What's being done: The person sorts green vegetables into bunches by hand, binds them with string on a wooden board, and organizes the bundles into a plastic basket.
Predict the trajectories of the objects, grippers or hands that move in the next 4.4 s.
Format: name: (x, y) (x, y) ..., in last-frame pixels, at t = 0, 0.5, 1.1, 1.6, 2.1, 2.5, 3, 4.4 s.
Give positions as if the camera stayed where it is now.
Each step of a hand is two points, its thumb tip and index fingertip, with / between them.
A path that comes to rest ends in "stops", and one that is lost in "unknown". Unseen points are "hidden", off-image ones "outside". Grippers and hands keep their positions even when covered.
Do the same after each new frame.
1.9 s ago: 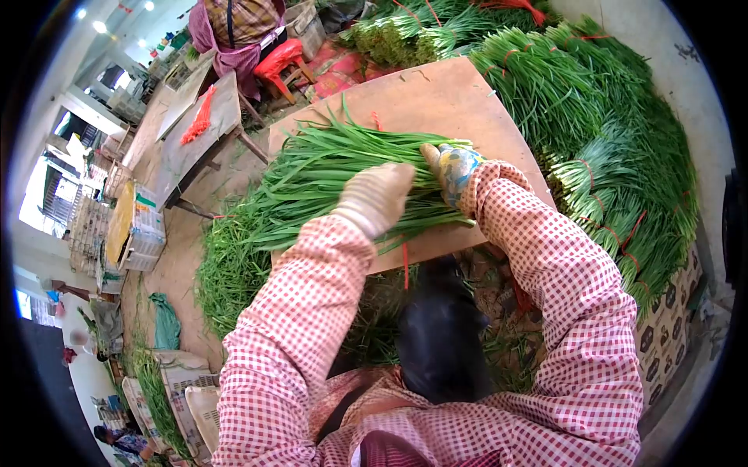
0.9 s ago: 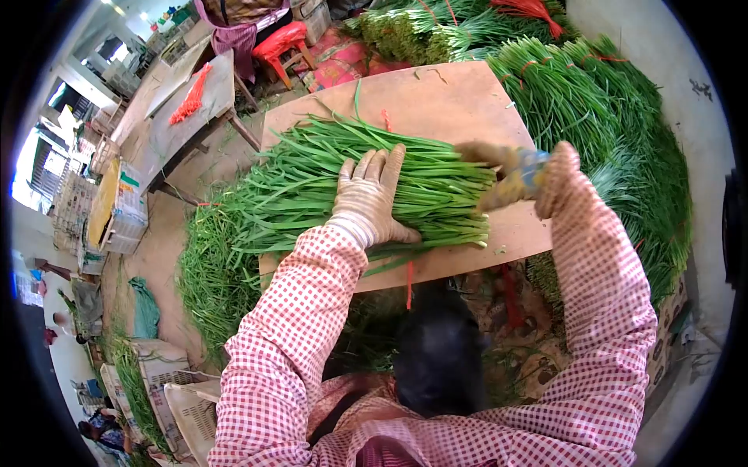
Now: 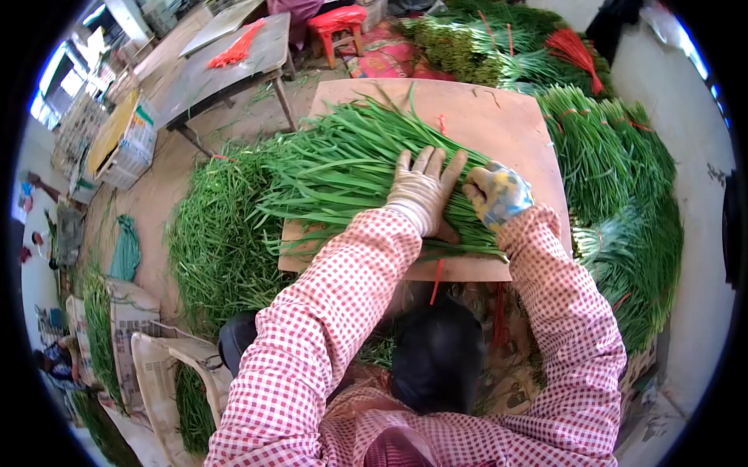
large bunch of green chives: (383, 183) (391, 183) (413, 185) (417, 184) (417, 183) (392, 182) (402, 188) (383, 185)
left hand: (452, 236)/(458, 150) (452, 235)/(458, 148) (449, 236)/(460, 159) (447, 239)/(459, 161) (452, 240)/(461, 164) (454, 239)/(458, 169) (452, 218)/(466, 144) (453, 233)/(459, 164)
right hand: (470, 189)/(474, 188) (522, 165)/(516, 167) (507, 215)/(514, 199) (544, 290)/(544, 267) (543, 165)/(533, 157) (478, 218)/(481, 178) (484, 234)/(487, 179) (429, 135)/(447, 127)

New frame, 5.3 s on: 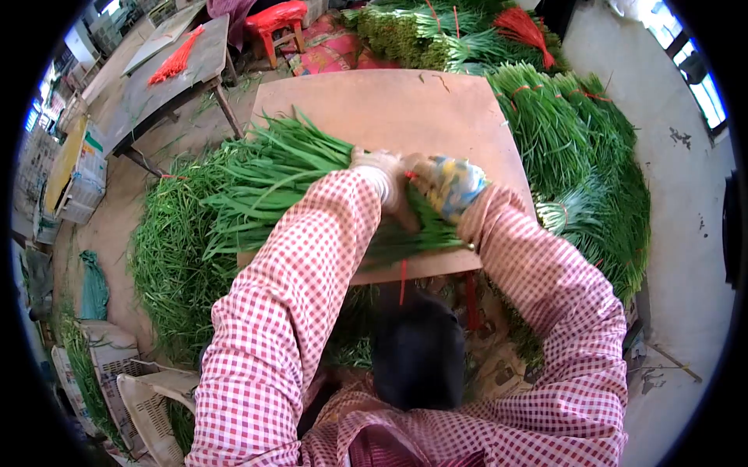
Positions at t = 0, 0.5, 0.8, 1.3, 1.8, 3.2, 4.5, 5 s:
large bunch of green chives: (339, 198) (351, 190) (354, 190) (354, 194) (356, 193) (343, 194) (340, 199) (337, 195)
red plastic string: (404, 269) (404, 259) (404, 261) (403, 257) (414, 258) (431, 202) (425, 197) (423, 203)
left hand: (407, 231)/(414, 170) (424, 226)/(419, 165) (416, 239)/(414, 162) (415, 235)/(417, 161) (416, 234)/(417, 159) (423, 170)/(424, 162) (419, 163)/(414, 158) (430, 213)/(422, 160)
right hand: (418, 186)/(417, 173) (430, 227)/(432, 159) (429, 231)/(432, 167) (407, 278)/(395, 272) (420, 300)/(418, 291) (439, 179)/(435, 163) (422, 166)/(422, 153) (420, 160)/(421, 158)

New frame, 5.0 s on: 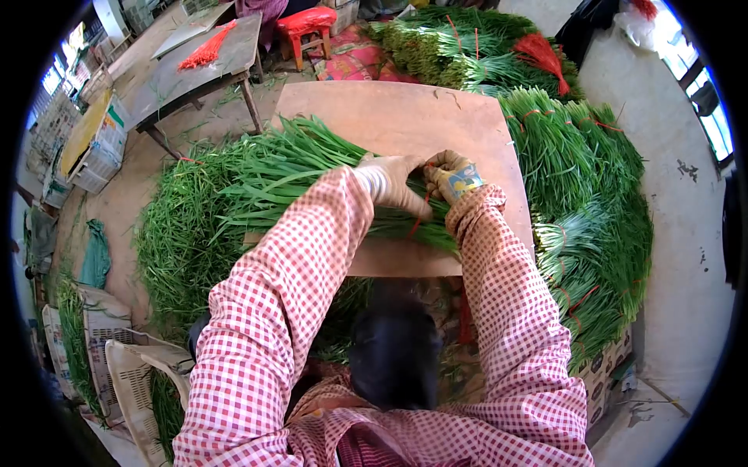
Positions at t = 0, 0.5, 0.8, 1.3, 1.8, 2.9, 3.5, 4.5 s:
large bunch of green chives: (345, 190) (342, 192) (336, 192) (354, 201) (350, 198) (430, 224) (411, 130) (366, 225)
red plastic string: (423, 208) (415, 189) (422, 201) (415, 224) (422, 212) (449, 277) hidden (419, 241)
left hand: (427, 215)/(426, 168) (418, 233)/(414, 171) (415, 237)/(420, 159) (410, 236)/(420, 166) (407, 234)/(418, 170) (415, 297)/(418, 282) (381, 199)/(377, 163) (403, 268)/(429, 198)
right hand: (424, 168)/(425, 167) (416, 204)/(423, 203) (430, 155)/(426, 162) (418, 260)/(417, 267) (468, 195)/(461, 201) (441, 297)/(448, 254) (405, 226)/(427, 187) (432, 289)/(425, 288)

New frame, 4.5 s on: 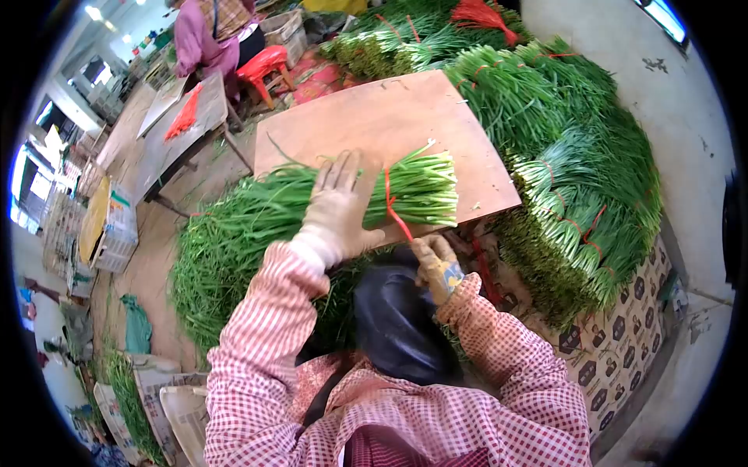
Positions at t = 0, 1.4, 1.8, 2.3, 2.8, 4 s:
large bunch of green chives: (333, 198) (474, 112) (551, 217) (536, 207) (537, 316) (513, 91)
red plastic string: (390, 204) (437, 163) (555, 153) (538, 157) (553, 277) (490, 73)
left hand: (379, 227)/(374, 161) (500, 164)/(469, 76) (564, 292)/(561, 189) (570, 266)/(558, 213) (526, 294)/(525, 261) (475, 224)/(468, 185)
right hand: (415, 241)/(413, 245) (434, 256)/(496, 189) (580, 339)/(599, 220) (536, 358)/(579, 259) (534, 338)/(524, 327) (533, 83)/(529, 79)

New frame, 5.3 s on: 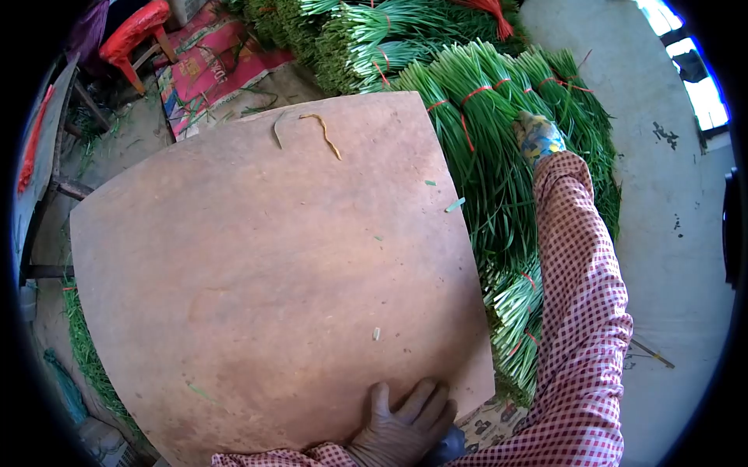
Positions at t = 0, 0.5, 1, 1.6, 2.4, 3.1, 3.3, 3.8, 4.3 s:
large bunch of green chives: (500, 140) (503, 142) (497, 137) (516, 157) stops
red plastic string: hidden hidden hidden hidden hidden (431, 377) (417, 445) (415, 409) (322, 321)
left hand: (439, 435)/(451, 412) (444, 437)/(452, 417) (456, 437)/(464, 411) (435, 417)/(444, 378) (403, 394)/(460, 361) (413, 395)/(466, 364) (413, 393)/(459, 355) (334, 448)/(341, 414) outside
right hand: (514, 125)/(521, 123) (509, 125)/(515, 108) (504, 142)/(513, 144) (506, 385)/(503, 385) (432, 410)/(434, 403) (455, 404)/(452, 402) (443, 458)/(440, 453) (461, 462)/(452, 458) (291, 150)/(304, 136)

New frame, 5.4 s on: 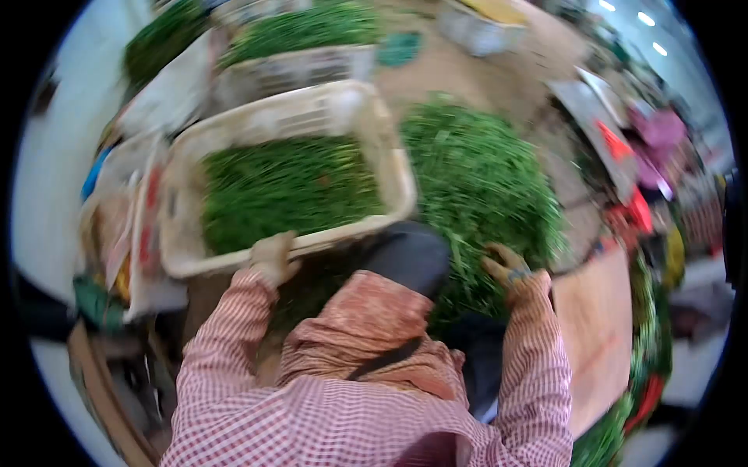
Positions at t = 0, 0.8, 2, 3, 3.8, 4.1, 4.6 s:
white plastic basket: (286, 181) (278, 195) (278, 206) stops
small handful of green chives: hidden (231, 165) (231, 165) (231, 166) (264, 160) (269, 155) (269, 150)
left hand: (297, 264)/(291, 235) (295, 257)/(293, 240) (210, 178)/(210, 180) (204, 157)/(211, 158) (248, 159)/(240, 147) (224, 201)/(214, 195) (246, 159)/(247, 149)
right hand: (486, 260)/(489, 247) (391, 190)/(412, 163) (321, 179)/(324, 170) (245, 177)/(238, 149) (256, 162)/(256, 145) (257, 156)/(256, 134) (254, 153)/(255, 133)

